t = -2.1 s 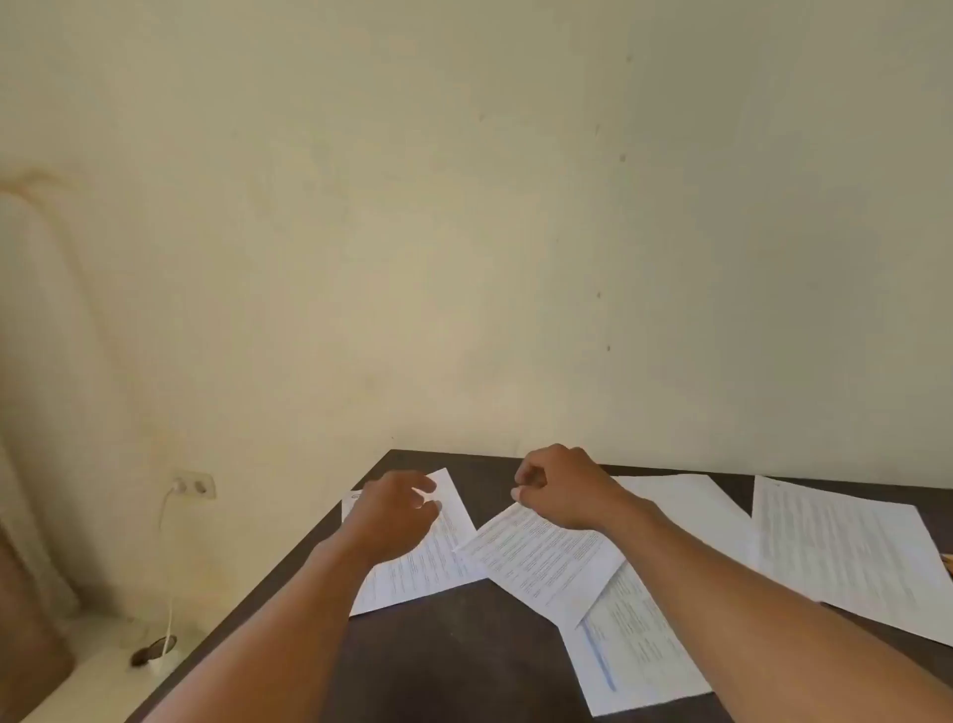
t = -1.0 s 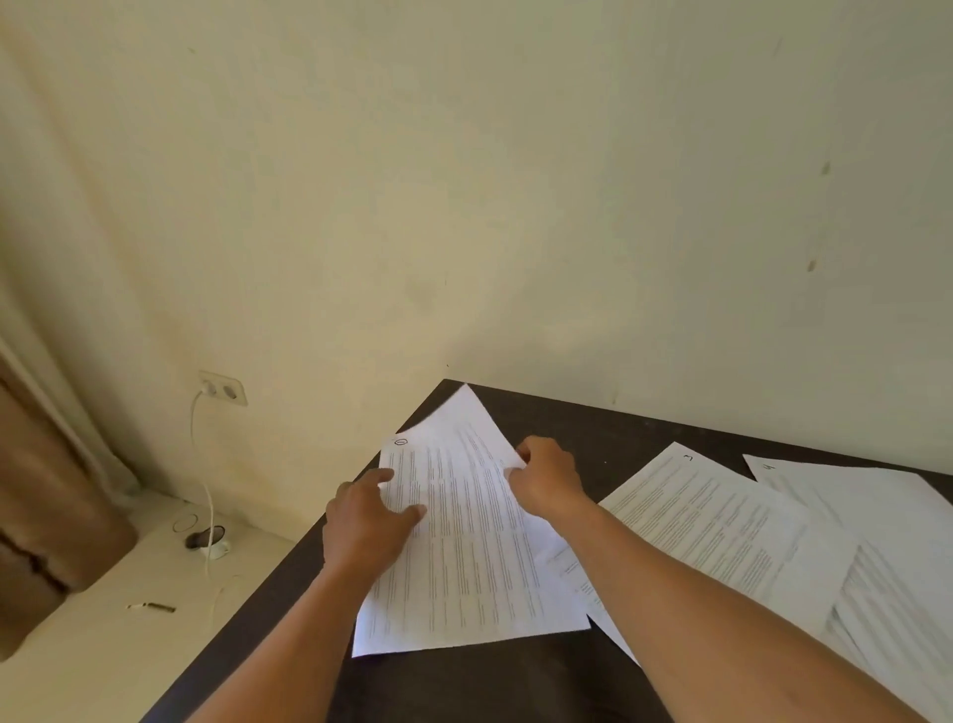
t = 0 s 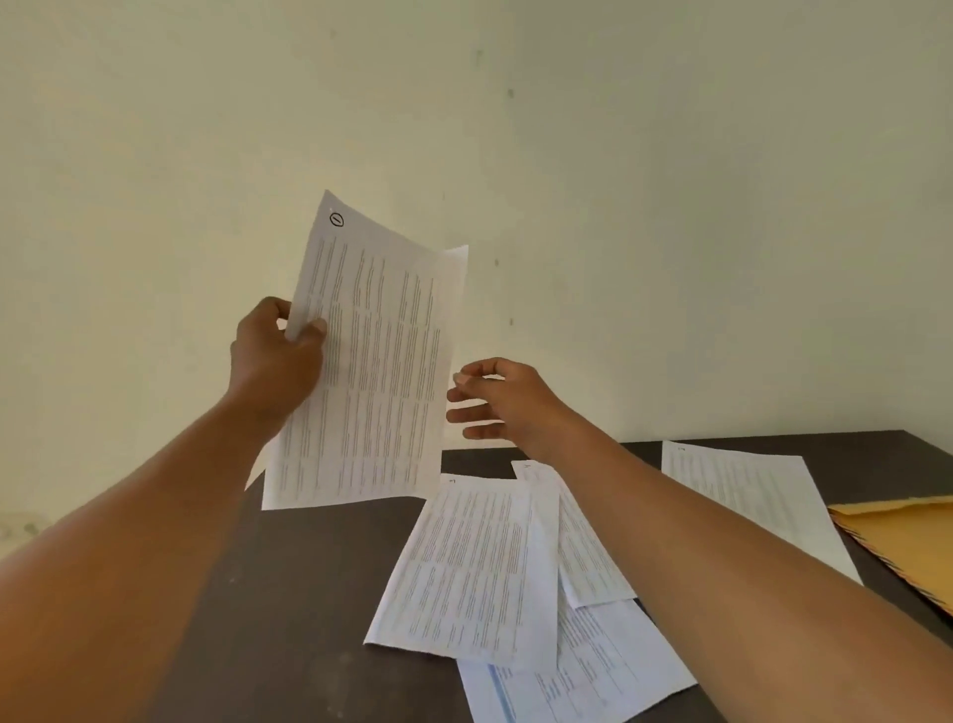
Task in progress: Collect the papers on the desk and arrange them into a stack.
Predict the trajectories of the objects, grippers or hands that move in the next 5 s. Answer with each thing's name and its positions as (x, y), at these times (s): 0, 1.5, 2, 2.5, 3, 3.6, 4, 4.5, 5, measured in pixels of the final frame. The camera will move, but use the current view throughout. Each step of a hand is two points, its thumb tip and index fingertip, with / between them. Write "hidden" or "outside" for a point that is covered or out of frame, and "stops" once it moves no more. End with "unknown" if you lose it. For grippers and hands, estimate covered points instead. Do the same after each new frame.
printed sheet marked with a circled 1: (365, 365) (660, 453) (517, 486) (383, 541) (381, 536) (361, 541) (391, 542) (452, 503) (472, 551)
white printed sheet: (752, 499) (701, 389) (620, 501) (403, 678) (407, 672) (395, 661) (431, 680) hidden hidden
white printed sheet: (476, 569) (476, 569) (476, 569) (476, 569) (476, 569) (500, 567) (494, 513) hidden hidden
white printed sheet: (584, 544) (584, 544) (584, 544) (584, 544) (584, 544) (584, 544) (584, 544) (584, 544) (592, 525)
left hand: (319, 313)/(313, 316) (580, 429)/(577, 424) (451, 446)/(453, 450) (322, 511)/(319, 508) (318, 514)/(321, 503) (298, 531)/(300, 514) (325, 526)/(328, 511) (397, 471)/(386, 470) (436, 479)/(437, 471)
right hand: (456, 377)/(461, 377) (730, 439)/(715, 417) (578, 423)/(565, 437) (456, 517)/(455, 519) (509, 511)/(529, 526) (519, 546)/(559, 534) (510, 521)/(511, 514) (498, 465)/(499, 446) (624, 528)/(661, 523)

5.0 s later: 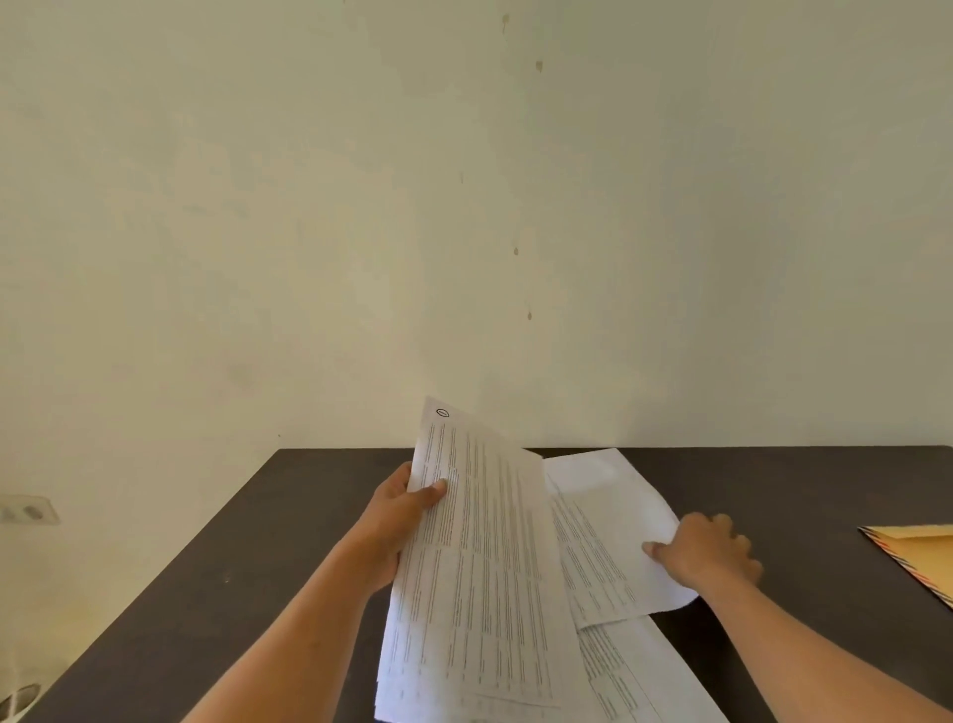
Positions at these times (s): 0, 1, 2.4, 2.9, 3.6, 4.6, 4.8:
printed sheet marked with a circled 1: (484, 566) (514, 481) (427, 488) (473, 469) (473, 487) (499, 512) (493, 480)
white printed sheet: (610, 537) (595, 396) hidden hidden hidden hidden hidden
printed sheet with a blue stripe: (637, 678) (637, 678) (542, 500) (495, 295) (498, 340) hidden hidden
left hand: (446, 486)/(447, 475) (433, 457)/(431, 450) (374, 425)/(375, 428) (392, 400)/(397, 413) (409, 455)/(396, 453) (402, 410)/(404, 396) (406, 404)/(416, 403)
right hand: (647, 544)/(686, 539) (579, 438)/(544, 473) (527, 428)/(521, 414) (532, 425)/(530, 411) (538, 471)/(533, 449) (562, 439)/(561, 427) (555, 437)/(558, 425)

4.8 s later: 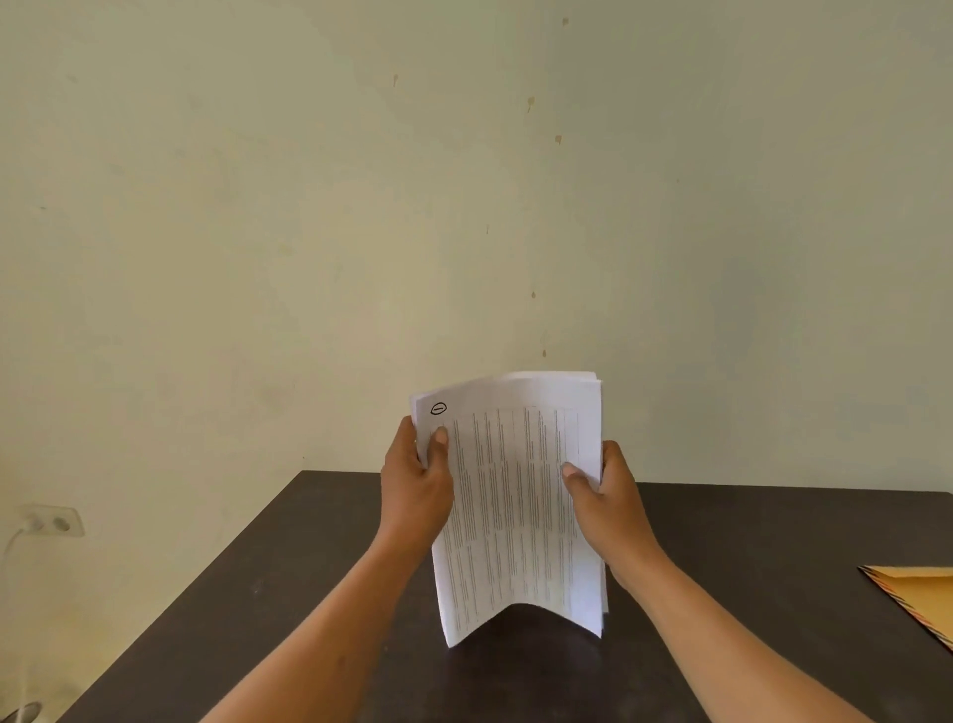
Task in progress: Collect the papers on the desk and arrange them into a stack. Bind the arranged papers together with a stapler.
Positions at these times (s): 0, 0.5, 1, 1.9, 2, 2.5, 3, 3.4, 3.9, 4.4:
printed sheet marked with a circled 1: (514, 499) (518, 500) (522, 532) (537, 656) (536, 655) (545, 638) stops
brown envelope with striped edges: (920, 596) (920, 596) (920, 596) (920, 596) (920, 596) (920, 596) (920, 596) outside outside (874, 657)
left hand: (439, 428)/(447, 428) (446, 469)/(452, 470) (444, 491)/(437, 467) (468, 601)/(468, 586) (469, 600)/(469, 586) (584, 571)/(580, 548) outside outside (838, 688)/(820, 651) (735, 660)/(722, 627)
right hand: (569, 464)/(572, 453) (571, 493)/(570, 471) (589, 496)/(596, 468) (604, 623)/(598, 615) (603, 621)/(598, 612) (686, 599)/(684, 591) outside outside (903, 700)/(907, 685) (775, 683)/(797, 670)

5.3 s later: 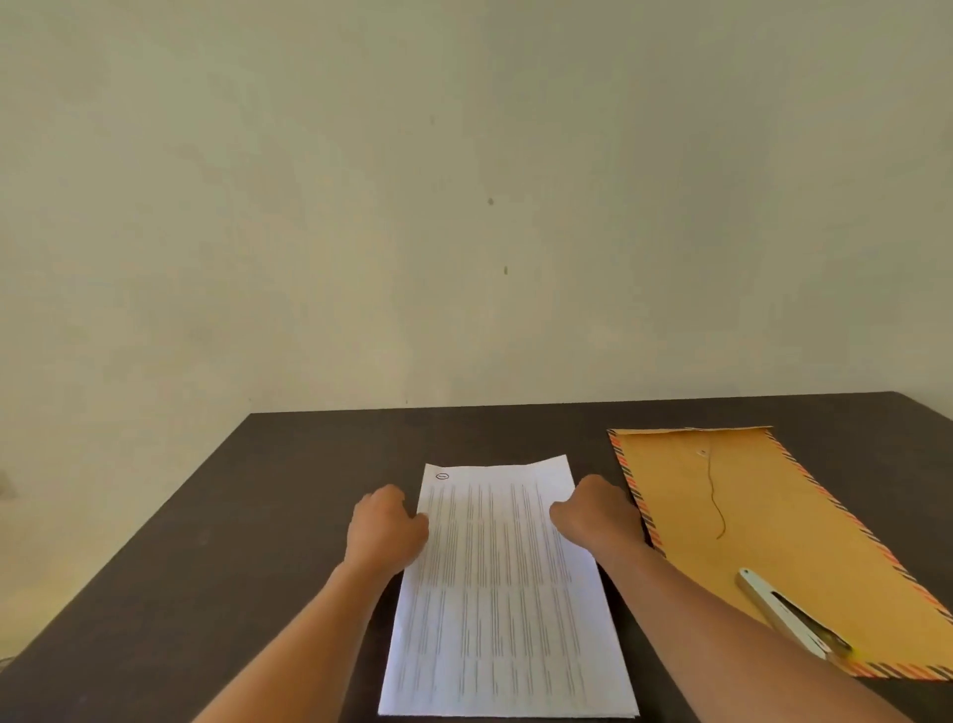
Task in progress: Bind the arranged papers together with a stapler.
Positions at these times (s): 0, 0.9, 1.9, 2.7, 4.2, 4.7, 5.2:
printed sheet marked with a circled 1: (502, 578) (491, 489) (504, 445) (494, 449) (504, 605) (552, 608) (542, 599)
grey and yellow stapler: (792, 616) (792, 616) (792, 616) (792, 616) (792, 616) (757, 531) (671, 415)
left hand: (417, 516)/(406, 523) (421, 418)/(406, 423) (439, 387)/(430, 399) (404, 334)/(422, 342) (552, 419)/(563, 411) (594, 427)/(605, 421) (587, 417)/(601, 410)
right hand: (564, 508)/(574, 518) (525, 406)/(539, 387) (586, 403)/(581, 391) (434, 294)/(419, 296) (672, 510)/(702, 499) (748, 545)/(759, 546) (664, 384)/(655, 402)

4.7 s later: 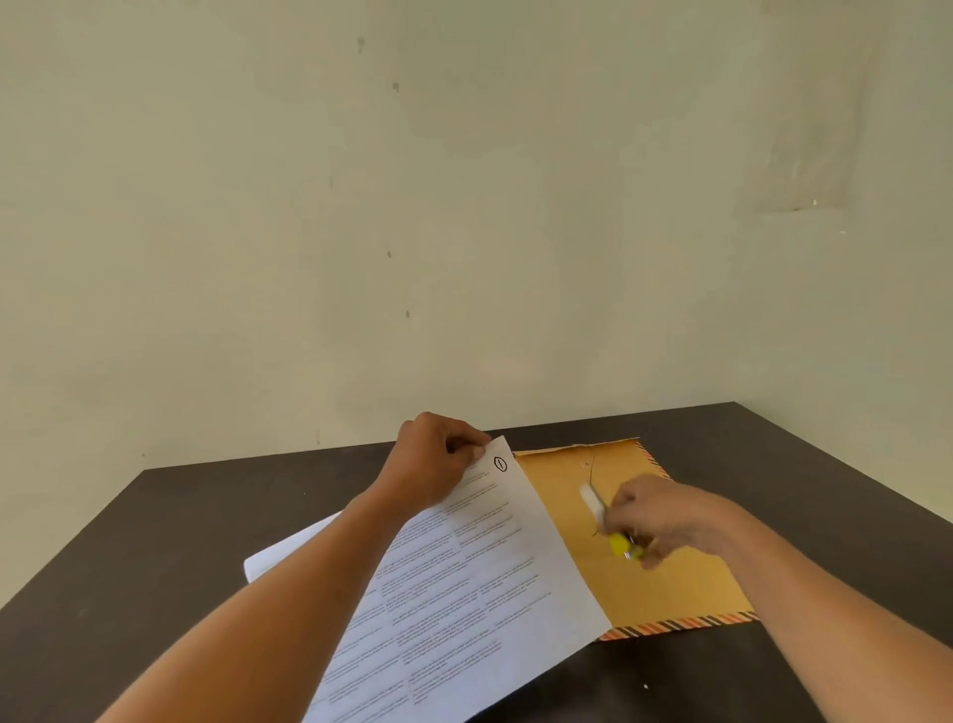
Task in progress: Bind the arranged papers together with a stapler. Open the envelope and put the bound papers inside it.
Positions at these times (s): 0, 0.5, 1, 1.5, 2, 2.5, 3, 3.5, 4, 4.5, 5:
printed sheet marked with a circled 1: (429, 601) (417, 591) (418, 598) (383, 612) (297, 645) (312, 654) (308, 641) stops
brown envelope with striped edges: (625, 529) (625, 529) (625, 529) (625, 529) (625, 529) (625, 529) (625, 529) (627, 529) (641, 526) (644, 562) (579, 525)
grey and yellow stapler: (612, 522) (539, 431) (526, 422) (527, 432) (427, 514) (426, 530) (436, 539) stops
left hand: (476, 446)/(486, 441) (467, 438)/(479, 431) (471, 449)/(484, 441) (412, 446)/(422, 438) (243, 521)/(254, 514) (238, 569)/(256, 561) (318, 519)/(298, 499) (545, 542)/(547, 515) (576, 555)/(590, 546) (533, 527)/(545, 511) (555, 569)/(512, 554)
right hand: (604, 534)/(615, 534) (532, 406)/(528, 421) (518, 393)/(515, 423) (528, 400)/(528, 412) (415, 510)/(424, 492) (410, 525)/(428, 498) (480, 485)/(492, 481) (569, 539)/(585, 513) (617, 548)/(615, 531) (639, 543)/(627, 542) (600, 543)/(586, 523)

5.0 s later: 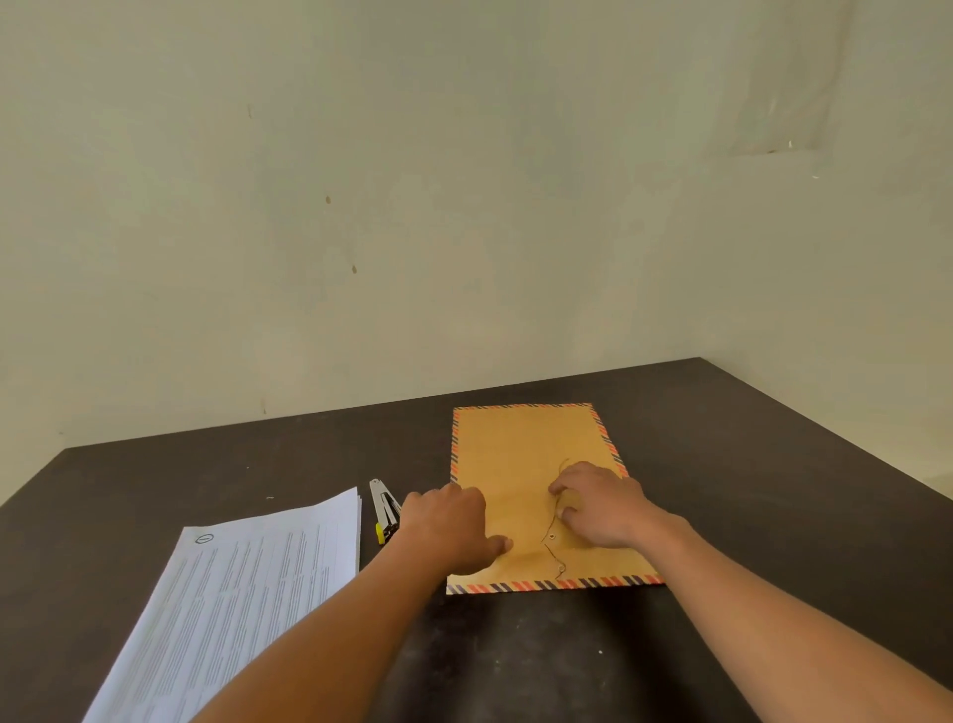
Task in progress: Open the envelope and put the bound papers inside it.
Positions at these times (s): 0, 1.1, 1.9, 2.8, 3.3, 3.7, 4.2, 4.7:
printed sheet marked with a circled 1: (238, 614) (238, 614) (238, 614) (238, 614) (237, 681) (268, 569) (438, 530) (712, 564)
left hand: (512, 536)/(468, 522) (523, 554)/(503, 546) (516, 550)/(503, 545) (231, 561)/(216, 547) (185, 639)/(134, 651) (169, 502)/(154, 503) (444, 380)/(457, 364) (499, 475)/(499, 473)
right hand: (560, 506)/(547, 486) (530, 589)/(541, 573) (557, 637)/(610, 692) (336, 543)/(355, 533) (336, 579)/(343, 569) (331, 458)/(367, 430) (546, 425)/(526, 400) (874, 597)/(838, 560)

